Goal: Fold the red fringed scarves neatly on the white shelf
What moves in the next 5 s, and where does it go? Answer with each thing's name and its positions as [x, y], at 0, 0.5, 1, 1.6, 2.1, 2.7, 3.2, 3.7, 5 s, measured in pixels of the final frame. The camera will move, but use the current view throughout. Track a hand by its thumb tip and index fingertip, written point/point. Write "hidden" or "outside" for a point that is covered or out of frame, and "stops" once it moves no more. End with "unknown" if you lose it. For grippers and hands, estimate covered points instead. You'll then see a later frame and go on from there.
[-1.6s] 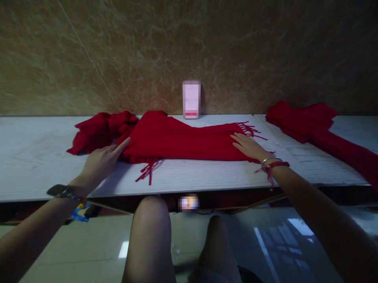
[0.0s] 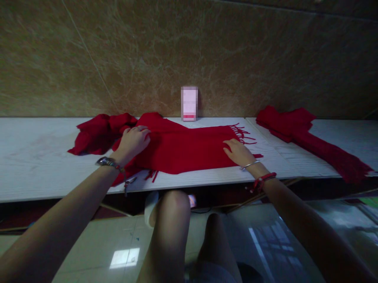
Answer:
red fringed scarf: [174, 148] [174, 147] [161, 148] [161, 148] [160, 148] [160, 149] [155, 146] [154, 146] [158, 150]
left hand: [148, 137]/[152, 133] [169, 144]/[172, 138] [152, 146]/[154, 140] [152, 146]/[154, 140] [151, 146]/[153, 140] [154, 147]/[156, 140] [182, 159]/[181, 149] [187, 154]/[185, 145] [187, 144]/[184, 138]
right hand: [225, 148]/[221, 142] [235, 151]/[231, 148] [225, 147]/[219, 142] [231, 151]/[225, 150] [230, 154]/[224, 155] [229, 155]/[225, 154] [243, 155]/[238, 155] [233, 154]/[229, 153] [223, 138]/[220, 136]

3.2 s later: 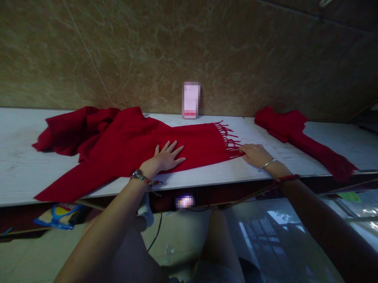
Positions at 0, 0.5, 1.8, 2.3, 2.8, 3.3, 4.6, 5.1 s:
left hand: [185, 157]/[183, 147] [189, 153]/[187, 143] [189, 142]/[186, 136] [187, 141]/[184, 136] [187, 142]/[183, 135] [188, 142]/[183, 135] [186, 133]/[181, 127] [187, 133]/[182, 126]
right hand: [245, 154]/[240, 154] [235, 153]/[231, 152] [224, 136]/[221, 135] [220, 130]/[218, 128] [212, 130]/[209, 124] [207, 142]/[208, 132] [206, 137]/[204, 130] [227, 127]/[225, 123]

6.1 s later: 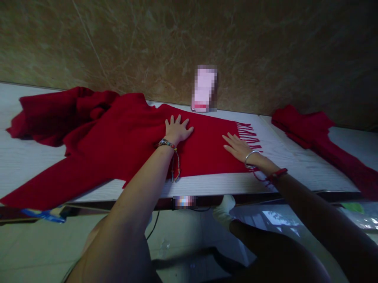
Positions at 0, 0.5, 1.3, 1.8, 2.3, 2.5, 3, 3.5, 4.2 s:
red fringed scarf: [155, 138] [154, 138] [159, 135] [165, 135] stops
left hand: [193, 127]/[187, 119] [192, 126]/[187, 119] [193, 127]/[191, 121] [194, 175]/[202, 160] [189, 151]/[198, 140] [188, 148]/[194, 138] [197, 163]/[197, 154] [207, 156]/[200, 158] [208, 170]/[205, 170]
right hand: [222, 146]/[221, 137] [246, 145]/[245, 134] [250, 164]/[243, 155] [235, 157]/[226, 150] [235, 157]/[222, 154] [223, 165]/[215, 158] [216, 163]/[214, 159] [208, 162]/[207, 157] [255, 159]/[240, 158]

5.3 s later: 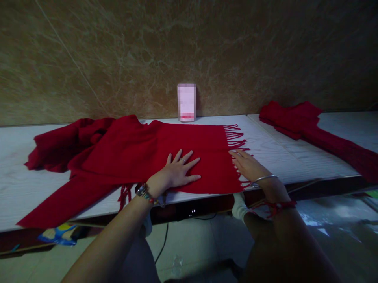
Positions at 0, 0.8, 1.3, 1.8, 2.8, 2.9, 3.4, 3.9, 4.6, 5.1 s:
red fringed scarf: [155, 154] [157, 154] [156, 154] [158, 153] [158, 154] [157, 154] [162, 151] [165, 149] [162, 149] [161, 149]
right hand: [233, 161]/[227, 153] [238, 164]/[234, 162] [240, 163]/[233, 160] [240, 166]/[231, 167] [218, 166]/[217, 153] [210, 170]/[211, 157] [223, 161]/[220, 150] [218, 152]/[218, 141] [229, 145]/[228, 139] [196, 140]/[194, 132]

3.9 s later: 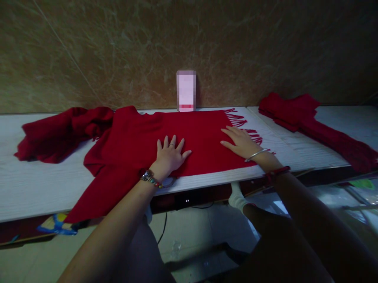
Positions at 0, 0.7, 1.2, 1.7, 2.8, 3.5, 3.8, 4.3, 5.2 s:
left hand: [190, 150]/[183, 140] [173, 146]/[173, 137] [190, 127]/[185, 121] [189, 128]/[184, 122] [189, 129]/[183, 123] [196, 152]/[192, 140] [192, 158]/[190, 147] [119, 136]/[115, 136] [102, 135]/[102, 127]
right hand: [218, 143]/[218, 132] [229, 137]/[227, 130] [196, 131]/[194, 123] [237, 119]/[237, 116] [210, 155]/[206, 144] [211, 150]/[209, 139] [214, 154]/[210, 143] [215, 153]/[210, 144] [201, 150]/[198, 142]

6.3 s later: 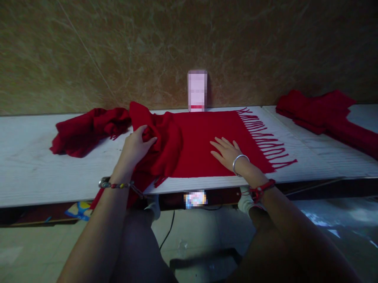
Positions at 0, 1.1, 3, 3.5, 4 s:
red fringed scarf: [186, 145] [195, 148] [174, 151] [173, 152] [168, 152]
left hand: [154, 139]/[150, 128] [171, 140]/[159, 121] unknown
right hand: [211, 152]/[208, 143] [213, 152]/[210, 143] [219, 152]/[218, 141] [220, 152]/[219, 141] [209, 153]/[209, 142]

